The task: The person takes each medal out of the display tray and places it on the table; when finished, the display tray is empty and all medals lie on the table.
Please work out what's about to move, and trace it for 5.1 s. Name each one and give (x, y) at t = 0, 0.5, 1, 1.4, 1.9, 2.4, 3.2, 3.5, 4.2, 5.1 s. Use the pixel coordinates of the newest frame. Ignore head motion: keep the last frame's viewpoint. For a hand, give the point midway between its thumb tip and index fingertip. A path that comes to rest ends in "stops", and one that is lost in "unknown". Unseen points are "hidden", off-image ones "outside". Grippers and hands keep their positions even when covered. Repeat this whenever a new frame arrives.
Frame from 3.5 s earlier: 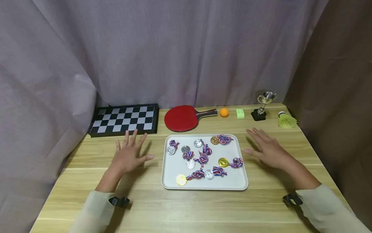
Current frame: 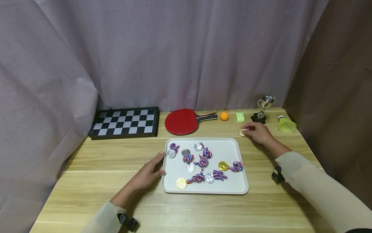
gold medal with striped ribbon: (230, 167) (230, 167) (230, 167) (230, 167) (230, 167) (225, 166) (228, 162) (244, 152) (269, 137) (269, 137)
right hand: (247, 130) (248, 129) (249, 129) (241, 139) (226, 160) (225, 164) (230, 158) (244, 145) (271, 131) (268, 128)

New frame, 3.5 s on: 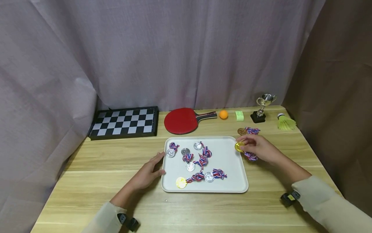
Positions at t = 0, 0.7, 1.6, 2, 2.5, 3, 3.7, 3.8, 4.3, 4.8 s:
gold medal with striped ribbon: (244, 150) (269, 135) stops
silver medal with striped ribbon: (214, 175) (214, 175) (214, 175) (214, 175) (214, 175) (214, 175) (212, 175) (213, 175) (215, 172) (226, 162)
right hand: (244, 144) (271, 129) (267, 126) (254, 135) (230, 153) (214, 170) (213, 177) (213, 177) (215, 171) (226, 158)

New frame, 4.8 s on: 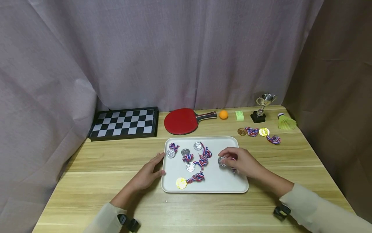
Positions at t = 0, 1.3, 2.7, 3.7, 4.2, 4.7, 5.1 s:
silver medal with striped ribbon: (226, 162) (245, 143) (248, 146) stops
right hand: (226, 158) (248, 140) (212, 157) (185, 183) (186, 185) (185, 184) (186, 181)

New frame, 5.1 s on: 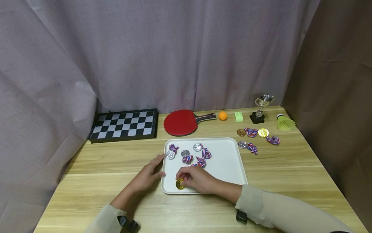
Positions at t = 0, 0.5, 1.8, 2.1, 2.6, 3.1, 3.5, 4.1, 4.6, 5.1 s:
gold medal with striped ribbon: (182, 184) (197, 177) (270, 153) stops
right hand: (186, 182) (197, 171) (271, 142) (271, 143) (272, 141) (256, 142) (233, 145) (204, 145) (202, 147) (203, 149)

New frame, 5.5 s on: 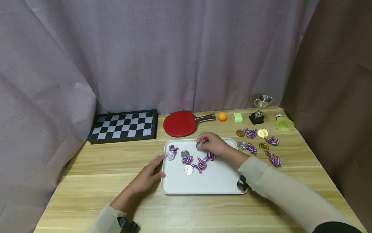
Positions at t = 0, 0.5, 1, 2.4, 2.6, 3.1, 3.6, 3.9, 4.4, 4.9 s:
silver medal with striped ribbon: (203, 149) (207, 143) (235, 153) (251, 166) (251, 167) stops
silver medal with striped ribbon: (195, 166) (195, 166) (195, 166) (195, 166) (195, 166) (195, 166) (195, 166) (193, 168) (198, 174) (198, 176)
right hand: (204, 145) (208, 138) (235, 145) (251, 161) (251, 159) (241, 156) (209, 164) (199, 169) (202, 173) (201, 177)

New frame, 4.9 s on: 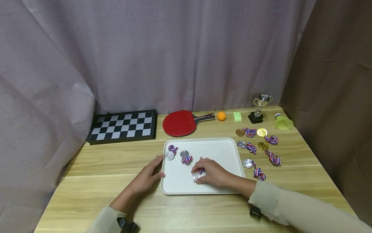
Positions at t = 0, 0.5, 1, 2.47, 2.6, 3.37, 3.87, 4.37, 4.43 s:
silver medal with striped ribbon: (198, 175) (200, 175) (208, 174) (271, 168) stops
right hand: (200, 177) (203, 174) (213, 168) (275, 159) (276, 158) (248, 153) (217, 154) (197, 152) (195, 151)

